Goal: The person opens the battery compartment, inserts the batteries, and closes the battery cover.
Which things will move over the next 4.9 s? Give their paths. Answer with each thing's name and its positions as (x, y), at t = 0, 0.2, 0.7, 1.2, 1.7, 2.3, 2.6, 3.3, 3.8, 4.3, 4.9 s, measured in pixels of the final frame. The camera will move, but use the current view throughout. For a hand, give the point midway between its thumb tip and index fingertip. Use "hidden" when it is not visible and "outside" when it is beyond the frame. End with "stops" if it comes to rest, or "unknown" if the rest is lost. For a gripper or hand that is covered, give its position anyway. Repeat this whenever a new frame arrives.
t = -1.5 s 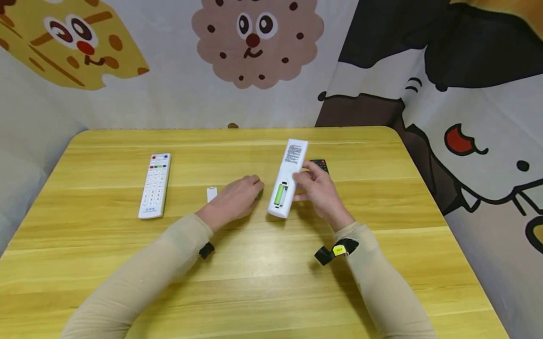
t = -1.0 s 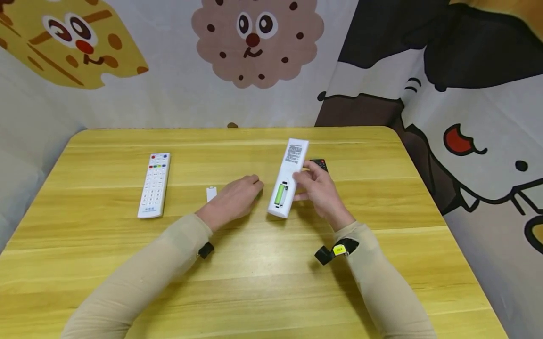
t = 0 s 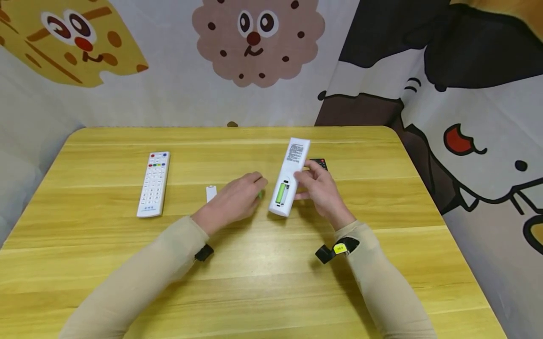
green battery: (262, 194) (262, 195) (265, 194) (271, 195) (273, 197) (272, 201) (272, 200) (272, 201) (271, 196) stops
left hand: (263, 193) (265, 192) (268, 192) (273, 194) (277, 197) (277, 202) (276, 204) (276, 203) stops
right hand: (296, 167) (296, 166) (294, 166) (293, 166) (290, 167) (289, 166) (288, 167) stops

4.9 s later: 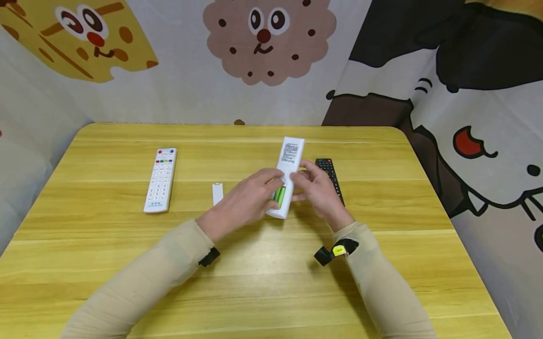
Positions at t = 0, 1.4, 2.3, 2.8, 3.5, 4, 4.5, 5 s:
left hand: (282, 197) (279, 199) (266, 195) (251, 192) (237, 192) (230, 195) (225, 197) (224, 198)

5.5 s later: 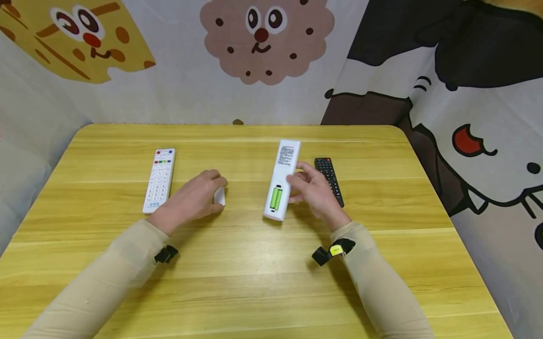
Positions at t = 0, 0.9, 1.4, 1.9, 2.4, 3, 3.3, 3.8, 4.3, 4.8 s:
white battery cover: (220, 195) (232, 192) (240, 191) (250, 192) (259, 195) (266, 197) (266, 198) stops
left hand: (226, 197) (238, 193) (246, 192) (256, 193) (265, 195) (270, 198) (271, 199) (272, 201) stops

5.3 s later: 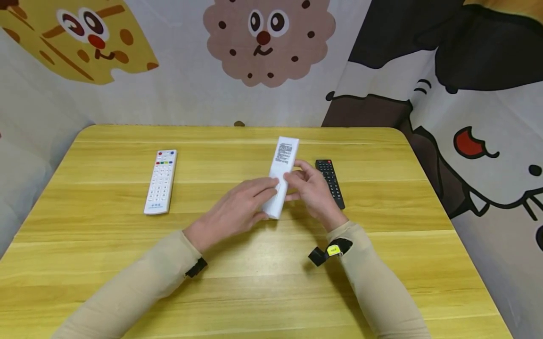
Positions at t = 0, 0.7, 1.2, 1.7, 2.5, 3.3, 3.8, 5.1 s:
white remote control: (281, 177) (285, 174) (285, 171) (286, 172) (293, 171) (314, 167) (330, 168) (352, 174)
left hand: (274, 205) (276, 201) (278, 198) (282, 201) (272, 195) (250, 185) (238, 181) (220, 168)
right hand: (286, 168) (290, 164) (292, 161) (292, 161) (297, 162) (317, 159) (332, 159) (357, 166)

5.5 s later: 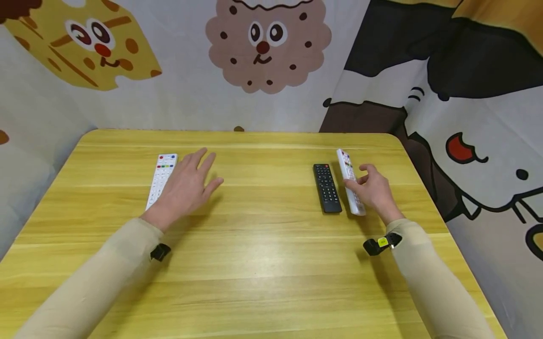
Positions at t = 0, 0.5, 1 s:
left hand: (217, 166) (218, 158) (217, 152)

